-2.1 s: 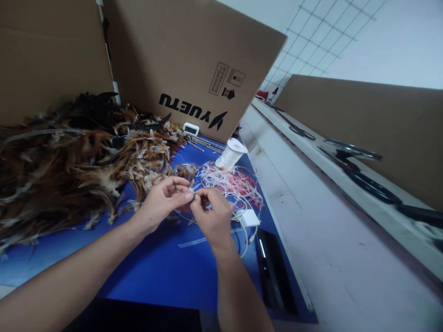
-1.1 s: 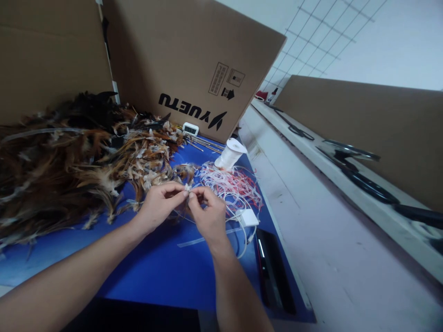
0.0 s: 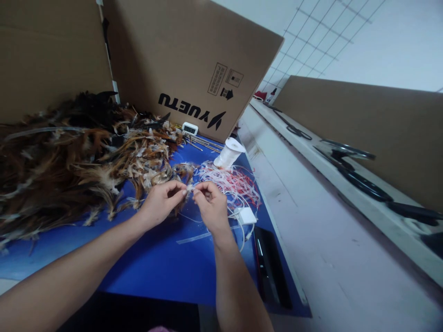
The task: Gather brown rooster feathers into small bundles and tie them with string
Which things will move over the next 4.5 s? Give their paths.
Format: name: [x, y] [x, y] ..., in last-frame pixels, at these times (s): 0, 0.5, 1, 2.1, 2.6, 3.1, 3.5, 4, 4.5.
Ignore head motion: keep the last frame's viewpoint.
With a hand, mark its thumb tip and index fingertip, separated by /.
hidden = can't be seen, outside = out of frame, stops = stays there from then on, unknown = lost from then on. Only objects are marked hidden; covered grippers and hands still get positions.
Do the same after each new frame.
small brown feather bundle: [181, 202] [181, 202] [182, 203] [181, 208] [182, 209] [181, 209] [178, 206] [174, 207] [174, 209]
left hand: [188, 191]/[189, 194] [189, 190]/[188, 193] [189, 191]/[188, 196] [188, 189]/[186, 191] [187, 187]/[184, 189] [187, 190]/[185, 191] [187, 187]/[184, 189] [188, 188]/[184, 188] [187, 190]/[183, 185]

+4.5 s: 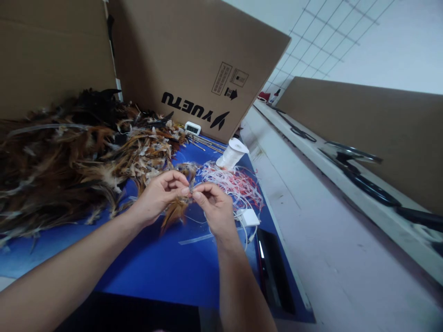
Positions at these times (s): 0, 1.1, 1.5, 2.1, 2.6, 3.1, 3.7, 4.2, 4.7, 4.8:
small brown feather bundle: [177, 209] [169, 226] [167, 227] [170, 224] [172, 224] [173, 219] [178, 218] stops
thin white string: [192, 193] [190, 211] [189, 214] [191, 208] [192, 207] [192, 205] [193, 202] stops
left hand: [191, 190]/[187, 185] [193, 211]/[189, 197] [194, 215]/[191, 194] [194, 209]/[190, 201] [194, 208]/[190, 205] [196, 202]/[189, 204] [194, 199]/[188, 201] [197, 204]/[191, 202] [200, 201]/[189, 203] [199, 201]/[189, 203]
right hand: [194, 193]/[194, 192] [187, 212]/[193, 208] [185, 218]/[192, 211] [189, 209]/[194, 211] [190, 207]/[195, 210] [192, 204]/[197, 209] [193, 201]/[197, 206] stops

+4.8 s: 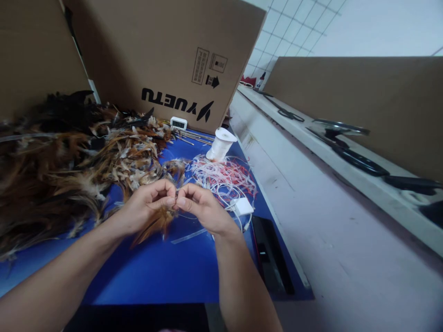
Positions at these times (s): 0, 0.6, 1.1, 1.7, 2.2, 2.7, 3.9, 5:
small brown feather bundle: [161, 219] [161, 219] [159, 217] [168, 211] [168, 208] [167, 211] [177, 205] [181, 203]
thin white string: [176, 199] [177, 200] [177, 199] [176, 193] [173, 192] [175, 194] [177, 189] [179, 189]
left hand: [181, 198]/[172, 202] [180, 200]/[173, 203] [177, 197]/[172, 201] [177, 194]/[169, 194] [176, 192]/[166, 189] [174, 193]/[165, 191] [173, 190]/[160, 186] [175, 193]/[168, 186]
right hand: [175, 200]/[181, 204] [177, 200]/[181, 205] [178, 198]/[182, 203] [179, 194]/[178, 198] [178, 193]/[176, 199] [177, 194]/[174, 191] [177, 187]/[179, 191] [180, 184]/[183, 190]

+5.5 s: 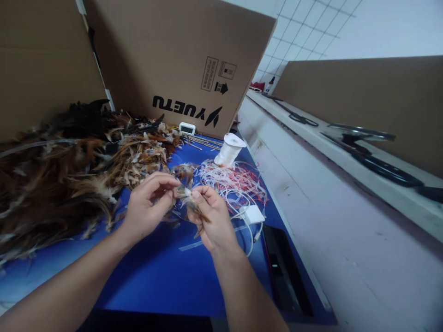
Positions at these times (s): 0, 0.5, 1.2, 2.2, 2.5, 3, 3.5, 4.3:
small brown feather bundle: [191, 205] [193, 206] [192, 214] [178, 223] [173, 230] [170, 240] [167, 247] [167, 248]
thin white string: [190, 195] [190, 196] [189, 199] [183, 199] [182, 206] [180, 218] [179, 226] [181, 223]
left hand: [175, 192]/[180, 187] [182, 202]/[190, 199] [183, 199]/[183, 202] [183, 199]/[174, 195] [183, 208]/[173, 201] [183, 216]/[176, 207] [183, 227]/[180, 209] [184, 224]/[180, 212]
right hand: [192, 190]/[196, 195] [192, 191]/[196, 196] [186, 193]/[190, 198] [186, 197]/[186, 198] [184, 205]/[186, 205] [181, 218]/[181, 218] [175, 230]/[182, 220] [177, 224]/[185, 222]

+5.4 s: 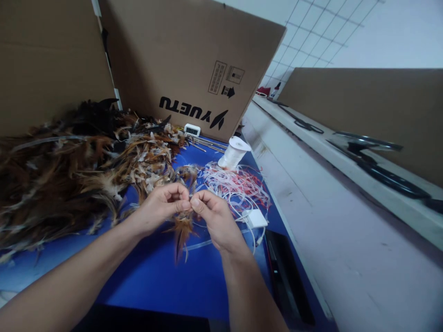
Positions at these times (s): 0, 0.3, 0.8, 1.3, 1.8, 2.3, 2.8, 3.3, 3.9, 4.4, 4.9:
small brown feather bundle: [183, 226] [186, 225] [188, 223] [189, 222] [181, 218] [183, 219] [187, 220] [186, 219] [189, 217] stops
left hand: [196, 204]/[187, 204] [196, 202]/[186, 203] [195, 202]/[183, 203] [192, 203]/[182, 202] [189, 200]/[179, 193] [189, 202]/[179, 193] [190, 201]/[179, 195] [185, 201]/[186, 197] [184, 200]/[188, 198] [185, 201]/[187, 200] [186, 201]/[189, 197]
right hand: [190, 198]/[193, 206] [193, 196]/[191, 204] [194, 197]/[194, 207] [194, 199]/[191, 208] [192, 198]/[193, 197] [188, 207]/[193, 196] [188, 205]/[196, 195] [186, 205]/[195, 194] [190, 200]/[192, 195] [191, 200]/[192, 198] [195, 195]/[197, 201]

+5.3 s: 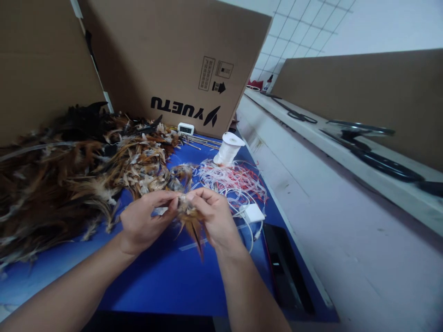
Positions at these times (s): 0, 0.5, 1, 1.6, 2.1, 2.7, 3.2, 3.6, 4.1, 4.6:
small brown feather bundle: [188, 215] [188, 213] [188, 212] [181, 209] [169, 203] [177, 181] [180, 182] [175, 178] [118, 194] [26, 183]
left hand: [177, 200]/[179, 196] [173, 198]/[176, 196] [174, 198]/[176, 196] [177, 194]/[166, 189] [176, 193]/[168, 184] [182, 192]/[180, 194] [183, 192]/[179, 202] [177, 188]/[175, 193] [105, 212]/[108, 208] outside
right hand: [186, 196]/[188, 200] [189, 194]/[191, 200] [191, 191]/[193, 199] [193, 190]/[194, 198] [186, 196]/[189, 187] [186, 191]/[186, 194] [181, 192]/[181, 200] [189, 188]/[190, 189] [183, 194]/[184, 194] [179, 197]/[182, 196]

